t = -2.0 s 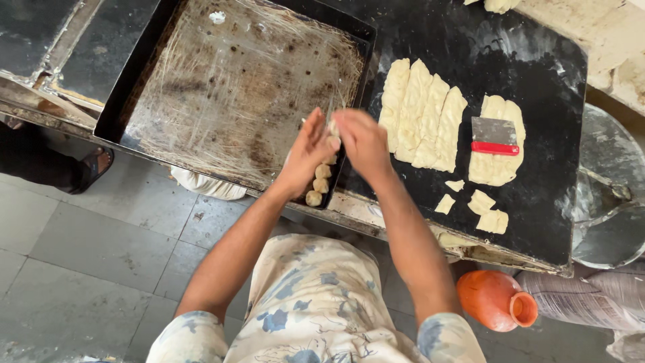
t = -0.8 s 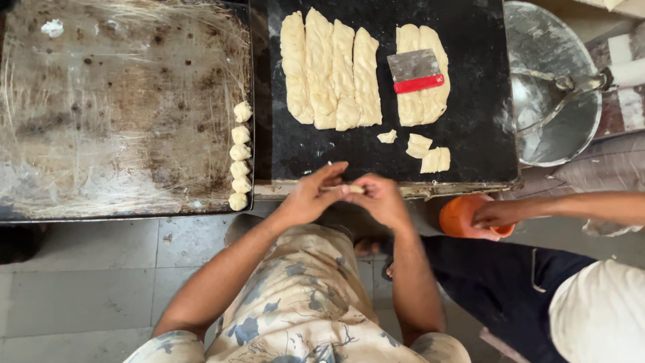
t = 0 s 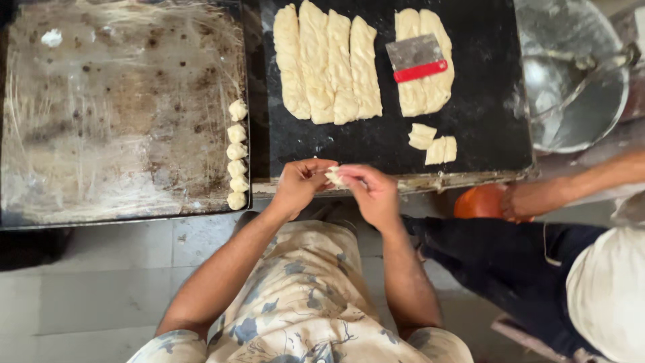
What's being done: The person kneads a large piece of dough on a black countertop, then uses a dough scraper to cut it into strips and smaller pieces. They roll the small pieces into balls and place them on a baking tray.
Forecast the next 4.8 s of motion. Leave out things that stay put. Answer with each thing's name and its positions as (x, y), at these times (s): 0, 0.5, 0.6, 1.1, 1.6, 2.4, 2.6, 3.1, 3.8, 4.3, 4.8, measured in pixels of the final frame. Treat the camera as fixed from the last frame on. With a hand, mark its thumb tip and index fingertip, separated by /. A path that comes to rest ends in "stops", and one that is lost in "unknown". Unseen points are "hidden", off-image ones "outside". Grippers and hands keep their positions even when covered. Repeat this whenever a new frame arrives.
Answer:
small dough ball: (238, 110) (238, 110) (238, 110) (238, 110) (238, 110) (238, 110) (242, 118) (246, 124) (246, 128) stops
small dough piece: (336, 176) (343, 177) (342, 170) (348, 185) (349, 182) (308, 167) (294, 141) (235, 100) (244, 115) stops
small dough piece: (424, 132) (424, 132) (424, 132) (424, 132) (424, 132) (424, 132) (424, 132) (424, 132) (431, 137) (401, 135) (364, 155)
small dough piece: (419, 142) (419, 142) (419, 142) (419, 142) (419, 142) (419, 142) (419, 142) (419, 142) (425, 146) (392, 143) (309, 165)
left hand: (329, 171)/(337, 164) (335, 178)/(338, 169) (337, 173)/(343, 163) (341, 188)/(343, 178) (340, 192)/(353, 174) (292, 171)/(289, 132) (235, 123)/(231, 109) (249, 128)/(229, 112) (271, 143)/(259, 115) (338, 176)/(338, 156) (312, 164)/(316, 154)
right hand: (350, 175)/(348, 167) (346, 185)/(352, 172) (339, 194)/(348, 175) (354, 192)/(354, 182) (346, 199)/(354, 190) (312, 175)/(308, 159) (290, 148)/(290, 131) (239, 100)/(234, 99) (425, 139)/(430, 122) (393, 147)/(401, 129) (370, 156)/(363, 146)

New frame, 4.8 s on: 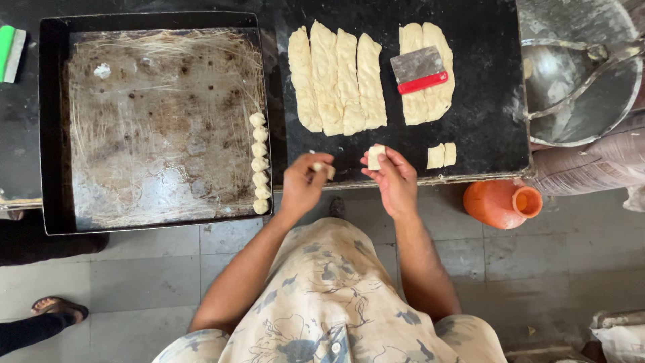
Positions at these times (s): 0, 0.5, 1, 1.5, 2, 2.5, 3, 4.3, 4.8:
small dough piece: (376, 157) (342, 182) (328, 175) (325, 173) (333, 160) (328, 160) (299, 150) (259, 106) (259, 106)
small dough piece: (324, 169) (302, 145) (302, 145) (302, 145) (302, 145) (302, 145) (302, 145) (322, 132) (348, 151)
left hand: (325, 166)/(329, 156) (337, 182)/(344, 164) (322, 167)/(332, 164) (329, 180)/(334, 162) (342, 163)/(344, 155) (341, 160)/(334, 151) (304, 152)/(309, 143) (334, 145)/(327, 126) (346, 158)/(346, 149)
right hand: (381, 157)/(375, 147) (341, 185)/(338, 173) (331, 182)/(332, 166) (340, 177)/(333, 167) (346, 170)/(346, 165) (385, 198)/(380, 191) (311, 162)/(307, 156) (333, 147)/(330, 138) (384, 128)/(387, 121)

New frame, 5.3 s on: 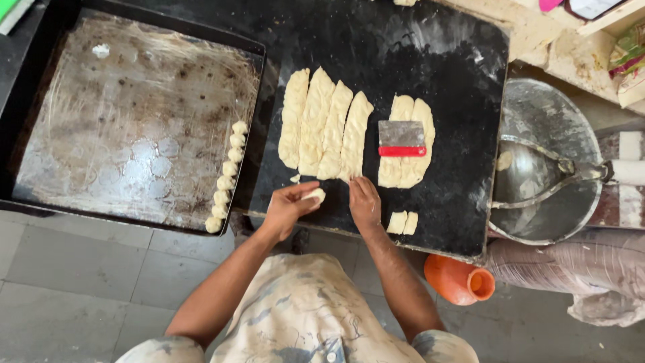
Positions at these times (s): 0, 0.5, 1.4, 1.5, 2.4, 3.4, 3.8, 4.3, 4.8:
small dough piece: (315, 196) (310, 199) (276, 193) (272, 193) (280, 201) hidden hidden (239, 111) (239, 111)
left hand: (315, 200)/(317, 186) (318, 205)/(326, 196) (286, 204)/(287, 196) (282, 198)/(280, 180) (294, 199)/(293, 195) (248, 203)/(261, 189) (222, 124)/(219, 106) (248, 135)/(220, 105) (348, 204)/(354, 180)
right hand: (350, 183)/(351, 182) (322, 205)/(325, 198) (292, 202)/(292, 190) (293, 202)/(289, 193) (296, 213)/(299, 208) (244, 196)/(242, 163) (231, 114)/(226, 105) (374, 157)/(377, 150) (400, 234)/(404, 226)

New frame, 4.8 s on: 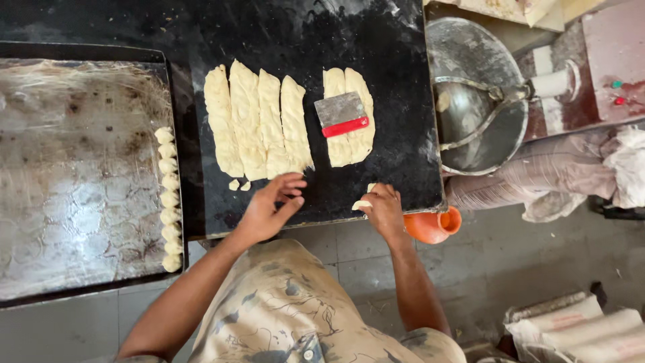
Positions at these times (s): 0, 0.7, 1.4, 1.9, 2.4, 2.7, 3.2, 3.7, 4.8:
small dough piece: (362, 205) (272, 199) (238, 205) (222, 201) (217, 209) (206, 204) (214, 212) (188, 133) (170, 112)
left hand: (300, 201)/(299, 175) (275, 196)/(279, 183) (240, 210)/(247, 194) (220, 205)/(226, 192) (216, 212)/(213, 206) (191, 211)/(195, 196) (195, 225)/(205, 203) (150, 148)/(149, 123) (296, 202)/(300, 195)
right hand: (361, 211)/(363, 201) (283, 214)/(283, 193) (241, 202)/(232, 196) (221, 214)/(217, 210) (241, 241)/(240, 236) (228, 199)/(219, 189) (194, 215)/(183, 181) (140, 119)/(128, 110) (368, 203)/(377, 197)

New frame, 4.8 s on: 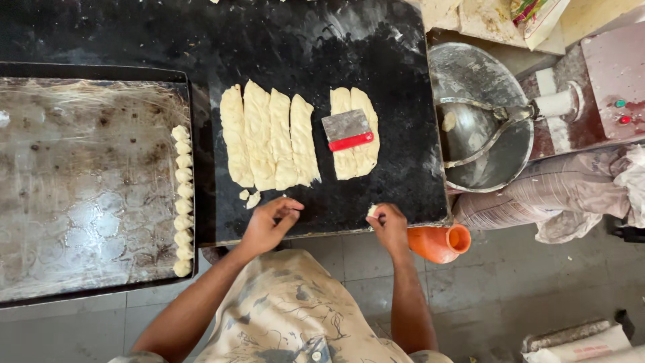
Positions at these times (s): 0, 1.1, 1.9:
small dough piece: (373, 211) (225, 225) (178, 223)
left hand: (295, 215)/(298, 208) (224, 232)/(228, 224) (192, 223)/(192, 206)
right hand: (366, 217)/(374, 211) (228, 228)/(228, 213) (215, 200)/(211, 195)

